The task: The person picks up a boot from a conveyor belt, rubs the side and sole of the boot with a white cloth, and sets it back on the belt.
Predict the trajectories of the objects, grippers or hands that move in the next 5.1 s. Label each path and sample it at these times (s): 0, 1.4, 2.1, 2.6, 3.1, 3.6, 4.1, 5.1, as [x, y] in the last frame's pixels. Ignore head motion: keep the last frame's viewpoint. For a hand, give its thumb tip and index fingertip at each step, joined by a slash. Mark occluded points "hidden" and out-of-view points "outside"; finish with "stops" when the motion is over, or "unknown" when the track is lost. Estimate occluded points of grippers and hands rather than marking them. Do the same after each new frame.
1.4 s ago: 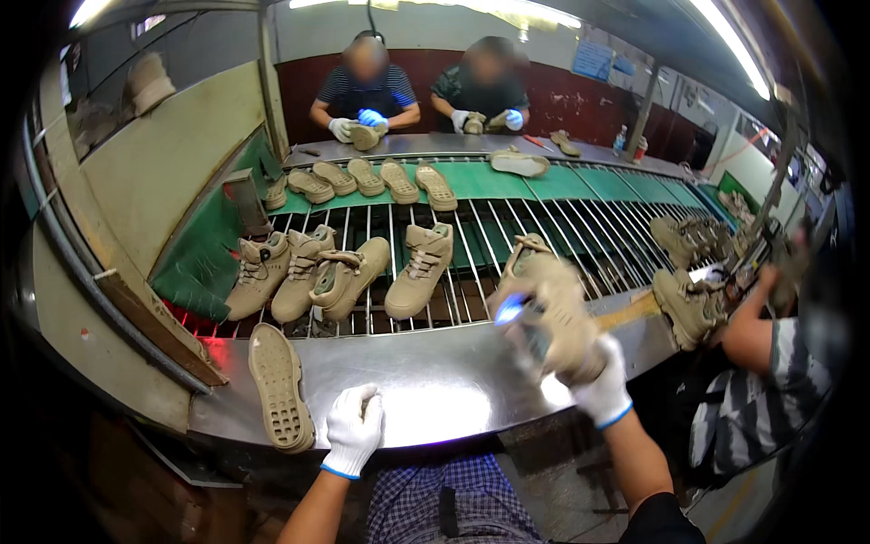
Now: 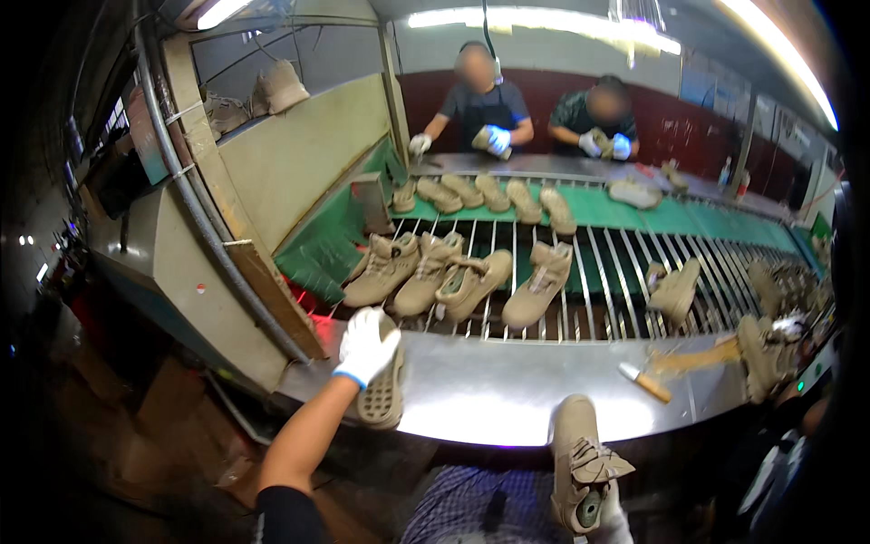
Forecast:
tan boot with dial lacing: [582, 462] [549, 514] [549, 510] [546, 504] [460, 505] [455, 513] [452, 515] [461, 502]
tan rubber sole: [381, 378] [542, 451] [555, 452] [558, 447] [477, 460] [468, 461] [465, 456] [472, 447]
left hand: [395, 333]/[378, 311] [533, 446]/[550, 426] [537, 447]/[554, 436] [548, 480]/[553, 433] [435, 434]/[443, 428] [430, 430]/[441, 426] [434, 436]/[442, 437] [452, 425]/[464, 430]
right hand: [614, 474]/[587, 466] [577, 491]/[542, 490] [565, 495]/[540, 488] [566, 488]/[545, 478] [505, 501]/[511, 473] [455, 441]/[454, 434] [489, 469]/[486, 442] [476, 498]/[471, 457]

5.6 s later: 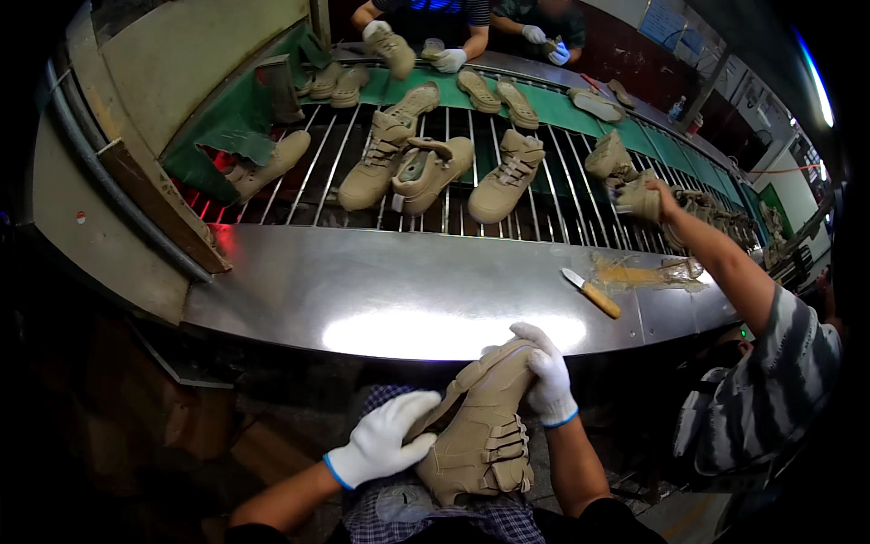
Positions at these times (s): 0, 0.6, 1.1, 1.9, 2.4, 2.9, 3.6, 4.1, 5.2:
tan boot with dial lacing: [483, 435] [455, 442] [461, 439] [448, 441] [421, 452] [413, 358] [442, 412] [434, 387] [430, 406]
tan rubber sole: [462, 382] [428, 382] [443, 388] [431, 393] [400, 393] [468, 358] [444, 448] stops
left hand: [431, 435]/[433, 395] [450, 348]/[450, 350] [424, 421]/[428, 379] [413, 431]/[414, 398] [455, 349]/[437, 344] [313, 315]/[408, 334] [450, 359]/[462, 358] [431, 469]/[419, 428] [440, 472]/[415, 429]
right hand: [531, 357]/[512, 327] [460, 411]/[463, 346] [483, 387]/[474, 349] [471, 399]/[489, 329] [413, 407]/[454, 316] [570, 454]/[564, 328] [424, 473]/[464, 407] [440, 476]/[467, 421] [448, 467]/[452, 400]

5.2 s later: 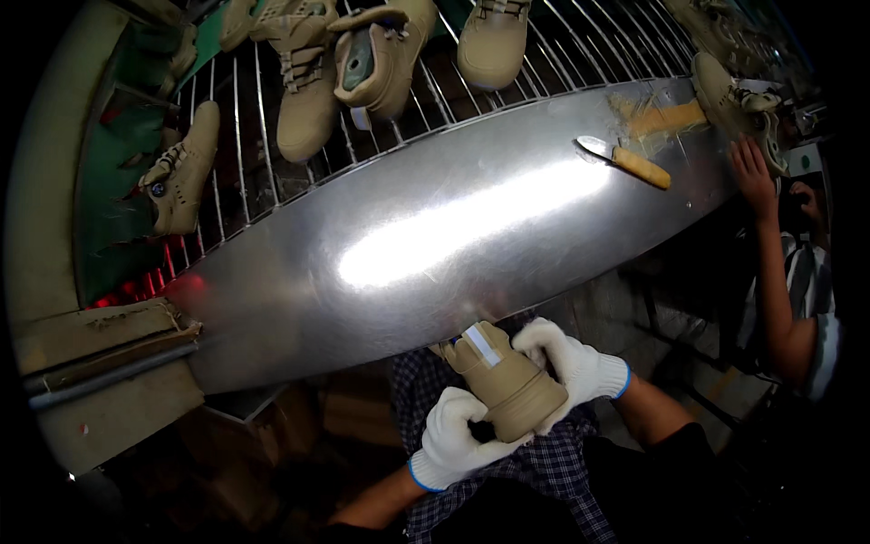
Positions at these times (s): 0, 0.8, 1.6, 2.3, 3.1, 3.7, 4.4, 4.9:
tan boot with dial lacing: [495, 370] [449, 368] [364, 263] [294, 240] [322, 312] [287, 353] [360, 292] [357, 301]
tan rubber sole: [527, 411] [577, 321] [422, 190] [290, 159] [318, 270] [233, 316] [344, 231] [343, 235]
wooden-handled knife: [625, 160] [625, 160] [625, 160] [625, 160] [605, 155] [534, 191] [412, 249] [366, 273]
left hand: [527, 437]/[488, 410] [486, 415]/[334, 365] [393, 301]/[246, 216] [265, 250]/[184, 217] [327, 313]/[271, 277] [265, 367]/[178, 334] [348, 306]/[319, 233] [347, 315]/[316, 244]
right hand: [534, 433]/[517, 354] [681, 335]/[625, 166] [310, 132]/[266, 105] [316, 211]/[325, 134] [619, 170]/[617, 156] [525, 218]/[535, 177] [421, 280]/[436, 235] [365, 295]/[387, 259]

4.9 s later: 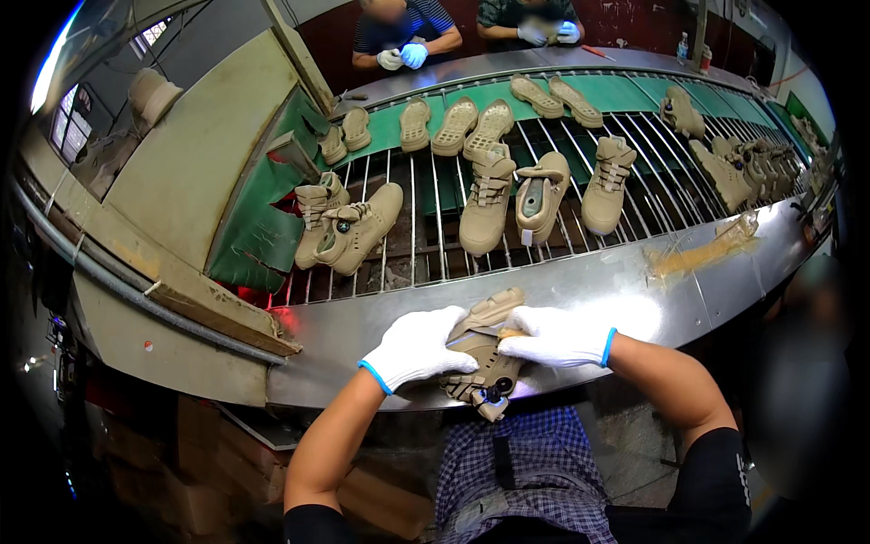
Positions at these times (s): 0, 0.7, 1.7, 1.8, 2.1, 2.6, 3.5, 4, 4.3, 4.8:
tan boot with dial lacing: [483, 360] [511, 350] [496, 362] [495, 362] [490, 361] [479, 359] [477, 369] [415, 378] [408, 373] [403, 366]
tan rubber sole: [487, 311] [506, 300] [499, 310] [498, 309] [489, 308] [476, 306] [444, 328] [414, 341] [424, 333] [423, 332]
wooden-handled knife: [506, 333] [567, 333] [542, 349] [541, 348] [523, 337] [517, 325] [496, 301] [472, 343] [418, 358] [412, 356]
left hand: [476, 366]/[459, 316] [487, 352]/[473, 279] [493, 344]/[477, 285] [493, 344]/[477, 284] [490, 339]/[465, 283] [494, 336]/[466, 283] [489, 360]/[478, 312] [395, 334]/[400, 317] [402, 341]/[407, 324] [405, 351]/[406, 329]
right hand: [503, 347]/[515, 332] [542, 354]/[554, 337] [516, 360]/[534, 348] [514, 360]/[532, 350] [496, 342]/[519, 335] [511, 329]/[530, 320] [476, 327]/[496, 301] [489, 354]/[487, 315] [451, 368]/[441, 340] [451, 380]/[429, 348]

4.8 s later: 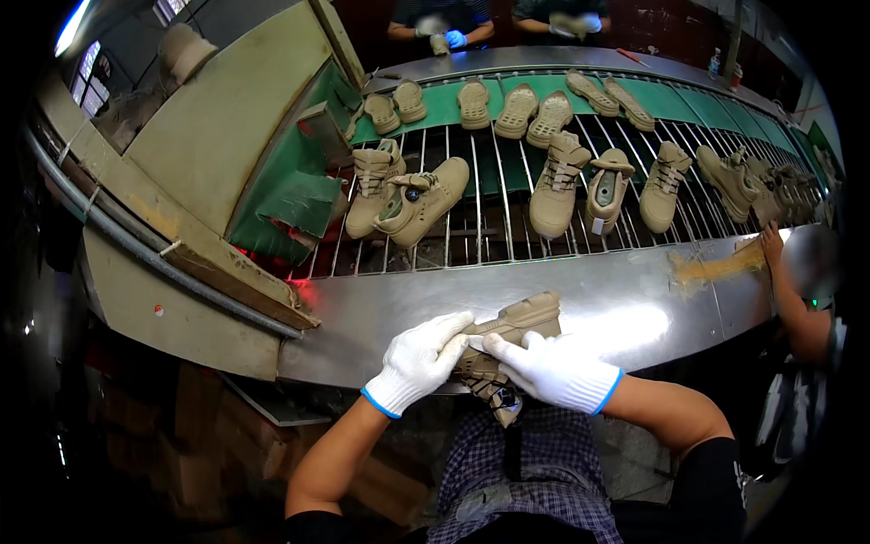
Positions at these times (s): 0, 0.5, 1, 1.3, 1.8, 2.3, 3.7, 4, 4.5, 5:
tan boot with dial lacing: [496, 356] [497, 335] [492, 329] [488, 432] [477, 449] [483, 441] [724, 216] stops
tan rubber sole: [514, 318] [483, 310] [475, 300] [507, 382] [506, 404] [509, 401] [734, 230] stops
wooden-handled knife: [487, 344] [557, 312] [614, 321] stops
tan rubber sole: [515, 110] [515, 110] [515, 110] [515, 110] [515, 110] [515, 110] [531, 112] [523, 115] [456, 283] [360, 330]
tan rubber sole: [549, 118] [549, 118] [549, 118] [549, 118] [549, 118] [549, 118] [549, 118] [549, 118] [499, 276] [499, 312]
left hand: [463, 337]/[464, 314] [434, 322]/[436, 308] [405, 313]/[407, 308] [458, 335]/[457, 344] [472, 348]/[481, 360] [453, 341]/[462, 343] [500, 262]/[500, 256] [497, 258]/[495, 250] [453, 272]/[439, 234] [358, 323]/[342, 295]
right hand: [508, 371]/[488, 336] [560, 325]/[558, 288] [528, 294]/[537, 278] [527, 438]/[533, 421] [507, 421]/[502, 409] [535, 456]/[509, 405] [545, 136]/[545, 128] [531, 129]/[532, 123] [483, 356]/[473, 343] [508, 338]/[523, 302]

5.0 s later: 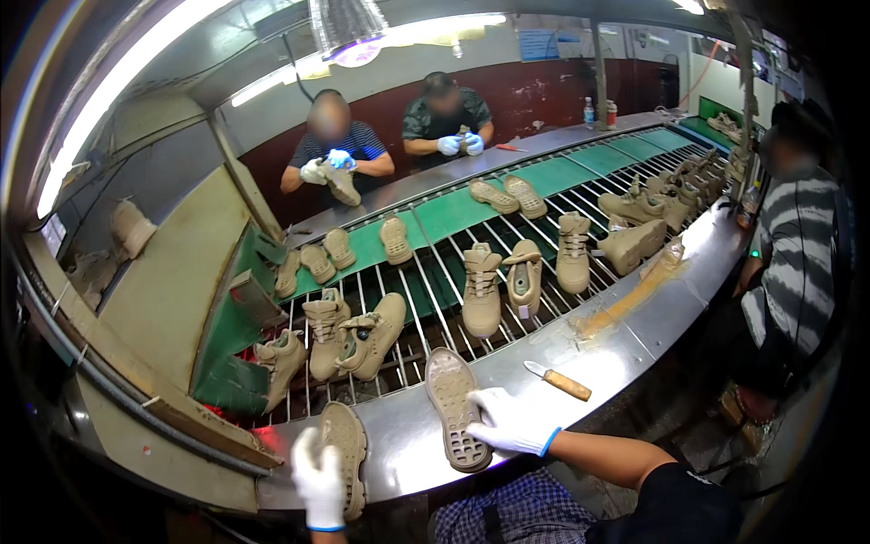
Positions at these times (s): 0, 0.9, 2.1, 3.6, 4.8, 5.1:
tan rubber sole: [457, 408] [426, 416] [430, 412] [504, 459] [445, 491] [465, 494]
tan boot with dial lacing: [480, 290] [499, 273] [540, 472] [533, 510] outside outside
left hand: [339, 450]/[318, 430] [437, 447]/[419, 433] [409, 362]/[412, 362] [478, 471]/[491, 453] [390, 495]/[387, 485] [390, 497]/[384, 483]
right hand: [473, 426]/[475, 394] [486, 272]/[491, 256] [567, 445]/[517, 468] [547, 490]/[521, 490] [473, 512]/[461, 491] [425, 482]/[411, 468]

